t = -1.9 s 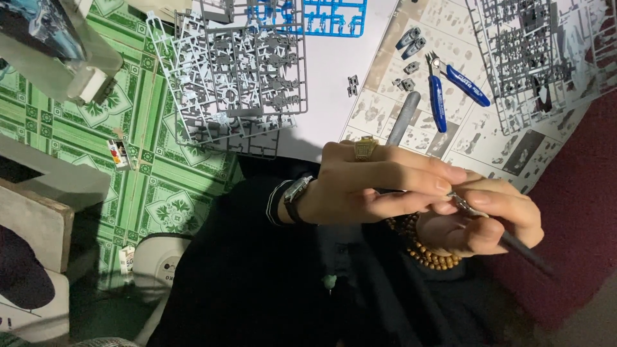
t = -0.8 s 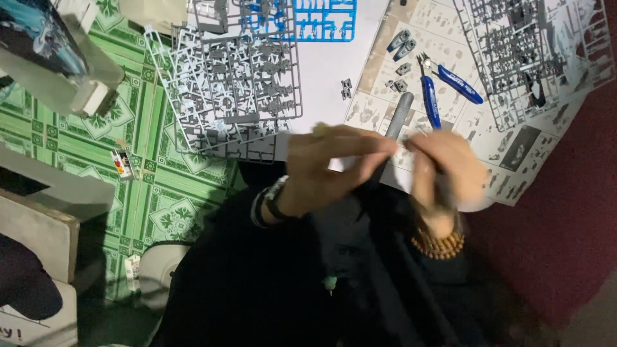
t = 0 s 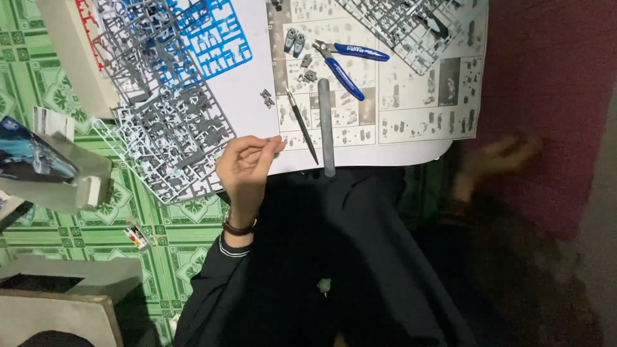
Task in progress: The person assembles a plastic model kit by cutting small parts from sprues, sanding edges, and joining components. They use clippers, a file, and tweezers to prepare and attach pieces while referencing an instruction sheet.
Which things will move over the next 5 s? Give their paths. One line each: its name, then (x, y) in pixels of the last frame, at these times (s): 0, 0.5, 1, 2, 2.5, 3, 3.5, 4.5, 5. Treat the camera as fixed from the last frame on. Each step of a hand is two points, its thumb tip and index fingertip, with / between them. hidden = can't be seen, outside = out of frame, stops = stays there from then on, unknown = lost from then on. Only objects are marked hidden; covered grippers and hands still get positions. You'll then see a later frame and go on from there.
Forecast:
tiny gray model part: hidden hidden hidden (347, 136) (326, 109) (320, 111) (314, 109) (310, 127) (289, 85)
left hand: (273, 145)/(263, 140) (281, 142)/(273, 136) (284, 141)/(277, 137) (315, 153)/(303, 141) (336, 186)/(322, 138) (330, 185)/(321, 139) (331, 183)/(325, 140) (328, 184)/(319, 146) (331, 187)/(317, 139)
right hand: (516, 134)/(522, 127) (447, 113)/(458, 106) (493, 130)/(502, 124) (355, 131)/(343, 143) (328, 115)/(329, 106) (328, 118)/(319, 108) (319, 112)/(315, 104) (321, 133)/(311, 121) (292, 90)/(284, 75)

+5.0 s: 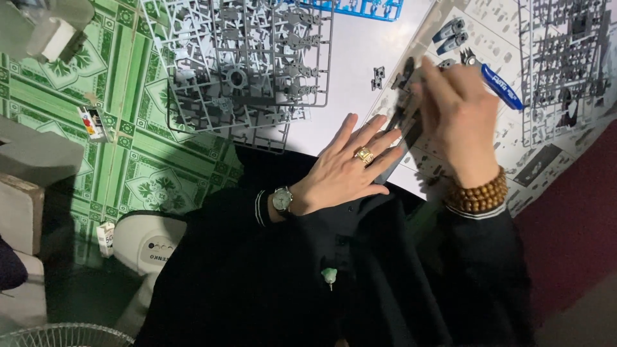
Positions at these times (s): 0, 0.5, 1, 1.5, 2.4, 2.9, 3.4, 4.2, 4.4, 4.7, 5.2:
gray sanding stick: (403, 138) (403, 138) (403, 138) (403, 138) (403, 138) (403, 138) (428, 130) (481, 128) stops
tiny gray model part: (416, 75) (434, 81) (490, 155) (474, 162) hidden hidden hidden hidden hidden hidden hidden
left hand: (388, 198)/(403, 146) (388, 193)/(401, 143) (386, 176)/(396, 141) (387, 174)/(398, 142) (385, 174)/(399, 136) (386, 174)/(400, 140) (374, 156)/(380, 137) (363, 157)/(380, 137) (365, 150)/(375, 129) (367, 147)/(374, 124) (371, 147)/(380, 129)
right hand: (416, 81)/(419, 60) (445, 89)/(446, 85) (496, 158)/(489, 146) (476, 158)/(472, 150) (426, 120)/(433, 106) (449, 116)/(456, 108) (436, 147)/(437, 142) (472, 146)/(471, 147) (458, 157)/(463, 150) (458, 160)/(462, 148) (445, 139)/(452, 121)

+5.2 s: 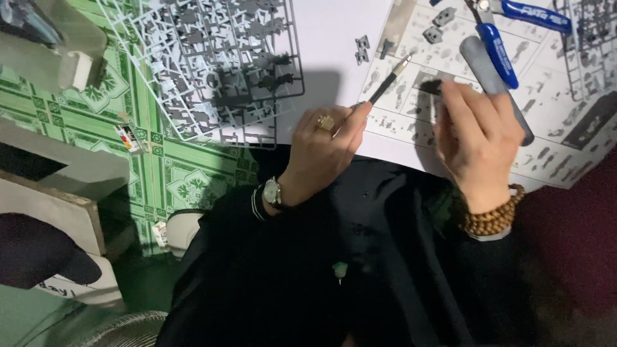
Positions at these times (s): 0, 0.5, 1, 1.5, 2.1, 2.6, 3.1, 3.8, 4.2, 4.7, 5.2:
small gray sprue of joint caps: (596, 39) (596, 39) (596, 39) (596, 39) (596, 39) outside (593, 9) (441, 113) (441, 112) (436, 155) (439, 137)
left hand: (362, 124)/(367, 103) (391, 119)/(394, 92) (354, 159)/(362, 139) (237, 134)/(228, 114) (258, 124)/(238, 90) (284, 125)/(282, 103) (284, 125)/(285, 102) (369, 127)/(385, 92) (368, 129)/(383, 99) (370, 129)/(386, 121) (336, 102)/(350, 58)
right hand: (445, 104)/(447, 82) (568, 112)/(586, 92) (555, 113)/(562, 102) (425, 86)/(430, 70) outside (540, 23)/outside (551, 32)/(556, 31) (464, 161)/(576, 74) (506, 144)/(486, 150) (534, 157)/(521, 137) (523, 150)/(534, 130)

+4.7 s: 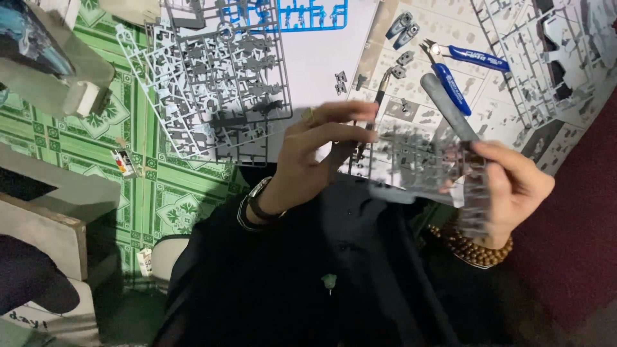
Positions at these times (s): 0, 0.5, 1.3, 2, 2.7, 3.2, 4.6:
small gray sprue of joint caps: (415, 169) (414, 151) (421, 145) (408, 141) (399, 132) (390, 129) (382, 95)
left hand: (356, 144)/(368, 136) (327, 121)/(338, 87) (338, 145)/(342, 98) (329, 145)/(326, 98) (316, 142)/(306, 97) (339, 157)/(335, 105) (353, 133)/(355, 103)
right hand: (495, 168)/(484, 152) (485, 162)/(493, 146) (495, 165)/(511, 127) (487, 165)/(504, 121) (474, 171)/(455, 168) (445, 161)/(441, 158) (422, 146)/(424, 134)

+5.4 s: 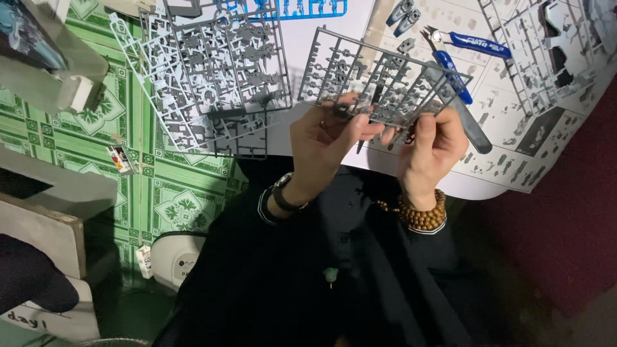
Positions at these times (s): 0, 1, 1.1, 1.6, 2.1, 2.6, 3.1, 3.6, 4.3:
small gray sprue of joint caps: (383, 83) (368, 52) (367, 54) (393, 56) (403, 52) (402, 51) (401, 49) (373, 41) (248, 75)
left hand: (358, 119)/(358, 97) (350, 89)/(350, 74) (352, 90)/(351, 75) (368, 89)/(367, 71) (379, 86)/(381, 69) (379, 87)/(381, 70) (378, 84)/(379, 65) (360, 74)/(363, 55) (219, 62)/(197, 28)
right hand: (427, 115)/(417, 123) (422, 99)/(408, 98) (420, 101)/(407, 99) (427, 104)/(429, 101) (447, 92)/(434, 101) (441, 90)/(430, 108) (439, 95)/(429, 109) (442, 92)/(420, 91) (427, 103)/(431, 109)

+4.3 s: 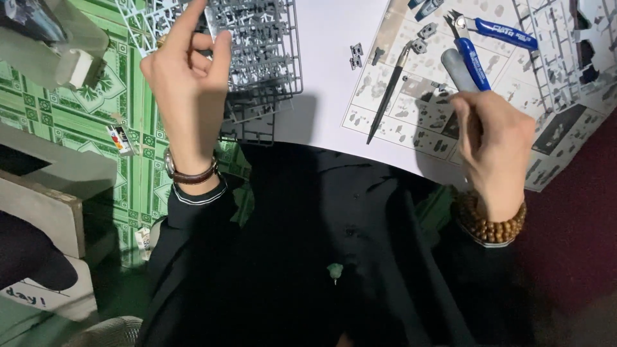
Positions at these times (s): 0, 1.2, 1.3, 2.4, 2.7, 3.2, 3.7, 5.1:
small gray bracket piece: (356, 61) (356, 61) (356, 61) (364, 75) (372, 89) (385, 116) (401, 147) (358, 126)
tiny dark gray joint cap: hidden hidden hidden (429, 127) (435, 121) (436, 132) (418, 158) (458, 136)
left hand: (228, 39)/outside (365, 88)/(360, 72) (366, 89)/(364, 68) (357, 88)/(360, 71) (361, 98)/(371, 82) (359, 135)/(362, 117) (396, 160)/(397, 136) (356, 132)/(358, 116)
right hand: (452, 91)/(456, 98) (423, 136)/(422, 132) (402, 137)/(401, 132) (434, 128)/(439, 126) (436, 121)/(441, 121) (437, 132)/(442, 130) (419, 151)/(427, 145) (458, 134)/(461, 136)

